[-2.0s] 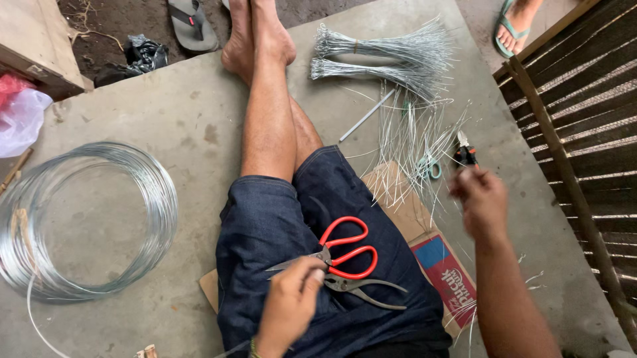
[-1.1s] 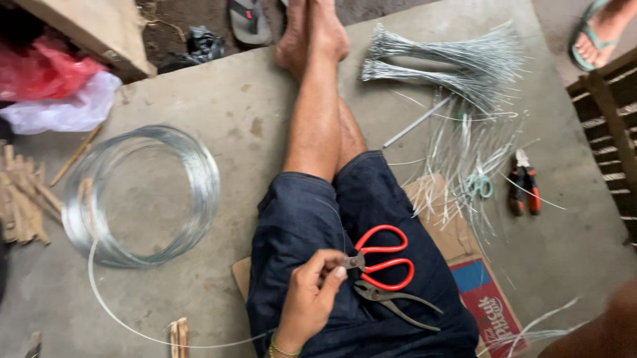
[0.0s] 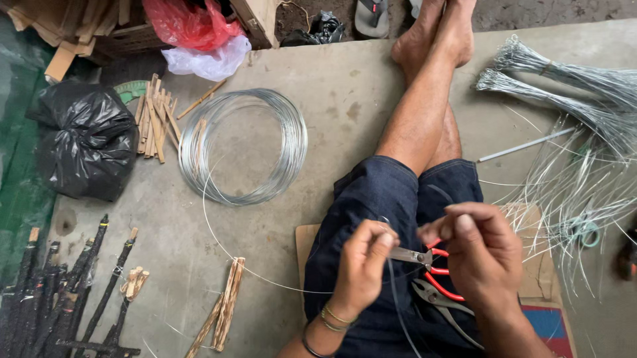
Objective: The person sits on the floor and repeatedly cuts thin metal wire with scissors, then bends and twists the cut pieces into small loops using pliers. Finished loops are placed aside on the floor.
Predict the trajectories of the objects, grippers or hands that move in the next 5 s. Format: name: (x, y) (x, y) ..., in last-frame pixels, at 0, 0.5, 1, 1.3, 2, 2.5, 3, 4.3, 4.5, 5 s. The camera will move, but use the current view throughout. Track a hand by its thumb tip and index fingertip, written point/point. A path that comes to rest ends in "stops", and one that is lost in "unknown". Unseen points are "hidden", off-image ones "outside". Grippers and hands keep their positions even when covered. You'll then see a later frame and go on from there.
thin metal wire piece: (390, 239) (389, 213) (411, 232) (409, 236) (347, 202) (402, 216) (412, 235) (416, 270) (418, 268) (413, 288)
left hand: (389, 237)/(392, 242) (382, 222)/(386, 222) (406, 244)/(407, 244) (404, 238)/(405, 238) (343, 158)/(345, 133) (392, 230)/(392, 210) (404, 247)/(400, 233) (419, 279)/(405, 263) (414, 270)/(396, 261) (425, 296)/(427, 280)
right hand: (457, 225)/(449, 211) (441, 238)/(441, 217) (418, 243)/(418, 234) (420, 235)/(418, 225) (448, 198)/(446, 187) (443, 227)/(441, 218) (426, 242)/(425, 232) (425, 276)/(429, 273) (418, 274)/(428, 272) (429, 288)/(428, 285)

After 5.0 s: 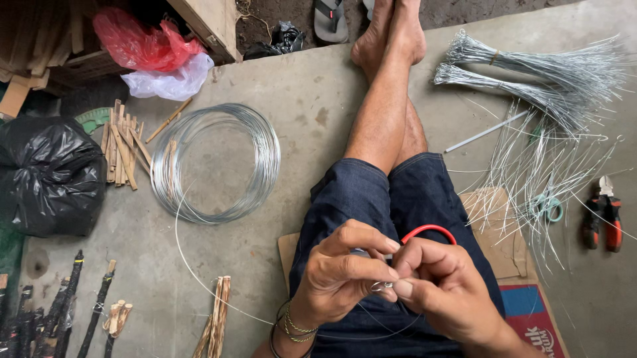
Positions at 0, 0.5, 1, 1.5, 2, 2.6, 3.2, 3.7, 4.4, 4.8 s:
thin metal wire piece: (384, 285) (382, 267) (377, 270) (373, 274) (379, 285) (380, 272) (373, 279) (371, 286) (358, 255) (323, 201)
left hand: (393, 292)/(391, 276) (387, 274)/(375, 271) (384, 284)/(377, 272) (381, 283)/(374, 270) (381, 296)/(379, 262) (381, 278)/(369, 277) (381, 295)/(374, 275) (380, 299)/(371, 281) (348, 256)/(348, 251) (314, 202)/(315, 202)
right hand: (402, 283)/(401, 281) (393, 272)/(402, 268) (394, 273)/(397, 276) (387, 281)/(391, 278) (397, 285)/(399, 283) (386, 281)/(396, 275) (388, 274)/(390, 274) (386, 282)/(388, 281) (376, 260)/(376, 253) (449, 246)/(456, 232)

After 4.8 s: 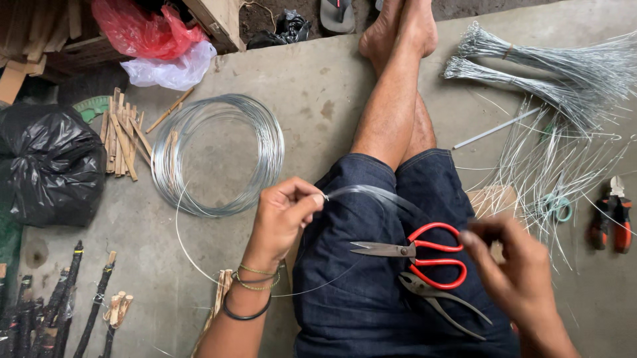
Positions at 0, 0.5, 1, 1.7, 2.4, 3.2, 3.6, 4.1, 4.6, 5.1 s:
grey metal pliers: (430, 292) (420, 290) (435, 292) (375, 224) (386, 252) (390, 261) (382, 238) (375, 250) (375, 253) (439, 292)
thin metal wire piece: (330, 196) (348, 188) (369, 210) (368, 235) (377, 258) (382, 275) (370, 251) (365, 240) (367, 242) (353, 248)
left hand: (321, 197)/(322, 197) (336, 192)/(336, 192) (359, 213)/(359, 216) (358, 239)/(358, 241) (367, 262)/(368, 259) (371, 275)/(370, 273) (359, 257)/(360, 255) (359, 247)/(356, 240) (361, 247)/(357, 238) (345, 254)/(341, 250)
right hand: (458, 246)/(466, 231) (443, 328)/(433, 278) (452, 327)/(438, 293) (361, 243)/(355, 219) (365, 223)/(378, 213) (366, 220)/(382, 219) (371, 232)/(369, 212) (371, 257)/(370, 238) (368, 264)/(367, 252) (404, 274)/(402, 258)

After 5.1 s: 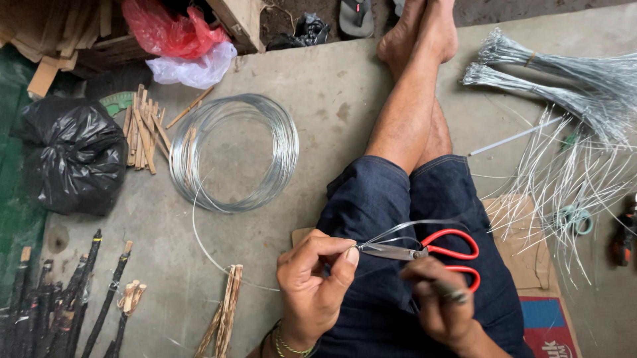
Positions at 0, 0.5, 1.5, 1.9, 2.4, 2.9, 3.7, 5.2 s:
grey metal pliers: (448, 291) (398, 262) (397, 267) (393, 266) (387, 263) (385, 263) (398, 279) (403, 299)
thin metal wire piece: (362, 246) (383, 286) (390, 281) (387, 274) (379, 253) (372, 261) (395, 290) (398, 280)
left hand: (354, 252)/(351, 247) (369, 285)/(367, 287) (381, 285)/(379, 285) (381, 279)/(376, 273) (369, 264)/(367, 254) (359, 262)/(364, 262) (383, 291)/(384, 298) (380, 280)/(376, 290)
right hand: (412, 275)/(411, 259) (384, 236)/(392, 217) (382, 219)/(393, 221) (369, 239)/(384, 231) (374, 266)/(376, 256) (379, 265)/(379, 253) (381, 256)/(391, 246) (436, 298)/(453, 273)

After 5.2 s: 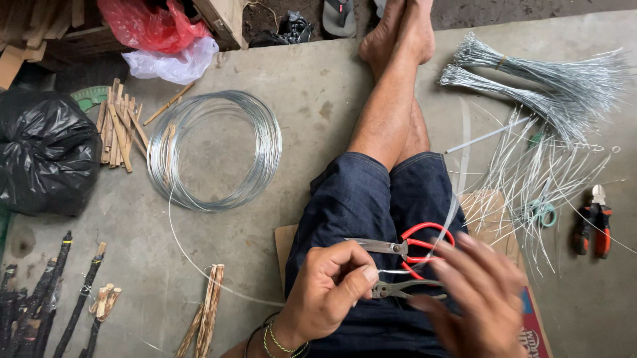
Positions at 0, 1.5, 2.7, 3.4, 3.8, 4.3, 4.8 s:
thin metal wire piece: (388, 271) (474, 249) (486, 254) (400, 259) (376, 226) (381, 227) (289, 164)
left hand: (371, 270)/(367, 280) (446, 275)/(463, 251) (375, 266)/(378, 265) (384, 262)/(383, 259) (365, 252)/(352, 235) (382, 236)/(381, 232) (296, 185)/(297, 186)
right hand: (423, 288)/(440, 262) (495, 237)/(502, 237) outside/(632, 245) (410, 278)/(405, 258) (414, 262)/(414, 254) (401, 261)/(403, 255) (401, 282)/(397, 257)

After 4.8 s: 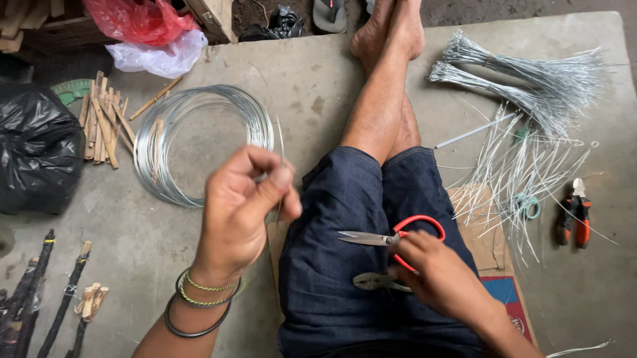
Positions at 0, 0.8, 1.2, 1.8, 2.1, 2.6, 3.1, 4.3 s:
red-handled scissors: (396, 241) (402, 242) (407, 248) (372, 274) (373, 275) (372, 283) (402, 246) (411, 233)
thin metal wire piece: (282, 159) (347, 221) (351, 218) (364, 225) (366, 224) (350, 220) (323, 191) (367, 189)
left hand: (289, 180)/(291, 181) (339, 255)/(341, 259) (342, 255)/(344, 261) (349, 264)/(353, 263) (351, 270)/(353, 265) (344, 278)/(352, 245) (323, 245)/(332, 211) (369, 213)/(377, 199)
right hand: (393, 273)/(388, 249) (409, 256)/(410, 229) (394, 279)/(409, 248) (366, 304)/(367, 269) (366, 298)/(368, 276) (373, 299)/(366, 284) (395, 265)/(403, 243) outside/(633, 357)

